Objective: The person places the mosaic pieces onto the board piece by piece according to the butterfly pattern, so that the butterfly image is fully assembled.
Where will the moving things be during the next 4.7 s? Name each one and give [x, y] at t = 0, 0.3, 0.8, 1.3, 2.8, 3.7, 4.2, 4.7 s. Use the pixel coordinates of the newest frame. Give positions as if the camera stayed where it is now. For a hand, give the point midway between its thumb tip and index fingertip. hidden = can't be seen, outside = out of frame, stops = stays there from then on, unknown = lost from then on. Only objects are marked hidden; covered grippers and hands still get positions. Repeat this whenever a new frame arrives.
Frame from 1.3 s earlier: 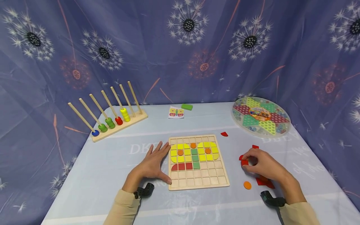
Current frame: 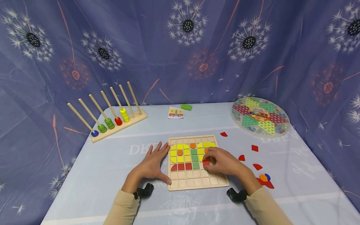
red square tile: [255, 148] [255, 148] [255, 148] [255, 148] [244, 152] [229, 158] [220, 160] [212, 164]
right hand: [204, 168] [201, 169] [209, 164] [242, 150] [246, 155] [229, 162] [220, 163] [213, 167]

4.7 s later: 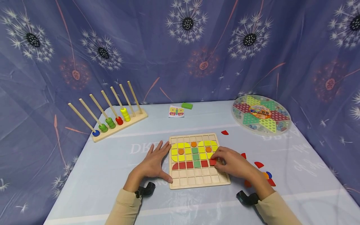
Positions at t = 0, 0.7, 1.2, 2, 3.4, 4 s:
red quarter-circle tile: [225, 133] [225, 133] [225, 133] [225, 133] [230, 145] [228, 149]
right hand: [214, 165] [212, 165] [219, 155] [224, 136] [229, 147] [227, 152]

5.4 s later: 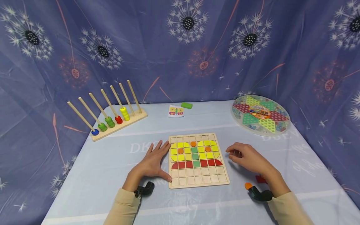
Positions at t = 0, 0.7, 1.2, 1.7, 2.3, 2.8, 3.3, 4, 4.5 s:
red quarter-circle tile: hidden [243, 157] [243, 161] [241, 162] [240, 164] [228, 165] [221, 168] stops
right hand: [229, 157] [244, 159] [243, 160] [242, 166] [239, 168] [227, 170] [219, 172] stops

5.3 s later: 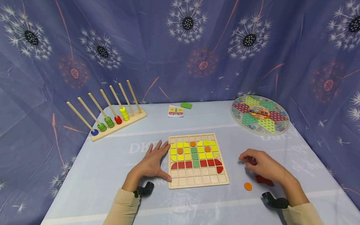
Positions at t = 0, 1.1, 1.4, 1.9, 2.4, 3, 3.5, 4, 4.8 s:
orange round tile: hidden [263, 176] [263, 175] [260, 170] [259, 169] [239, 166] [223, 168] [214, 169] [212, 170]
right hand: [245, 165] [256, 167] [263, 172] [262, 173] [259, 172] [239, 170] [223, 170] [213, 173] [211, 174]

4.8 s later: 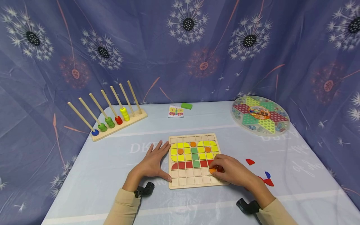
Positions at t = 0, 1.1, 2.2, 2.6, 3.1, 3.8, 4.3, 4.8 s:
red quarter-circle tile: [250, 162] [250, 162] [244, 166] [243, 167] [242, 165] [225, 165] [210, 169] [205, 171]
right hand: [211, 174] [251, 164] [245, 168] [242, 170] [243, 169] [224, 168] [208, 173] [204, 175]

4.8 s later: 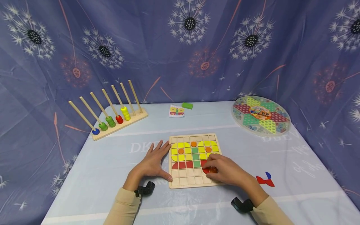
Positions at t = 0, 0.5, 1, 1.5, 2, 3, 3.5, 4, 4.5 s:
small blue curved tile: [268, 176] [268, 176] [268, 176] [268, 176] [269, 176] [269, 175] [267, 173] [256, 170] [239, 167]
right hand: [204, 175] [204, 175] [205, 175] [215, 168] [241, 169] [273, 176] [269, 177] [258, 173] [241, 171]

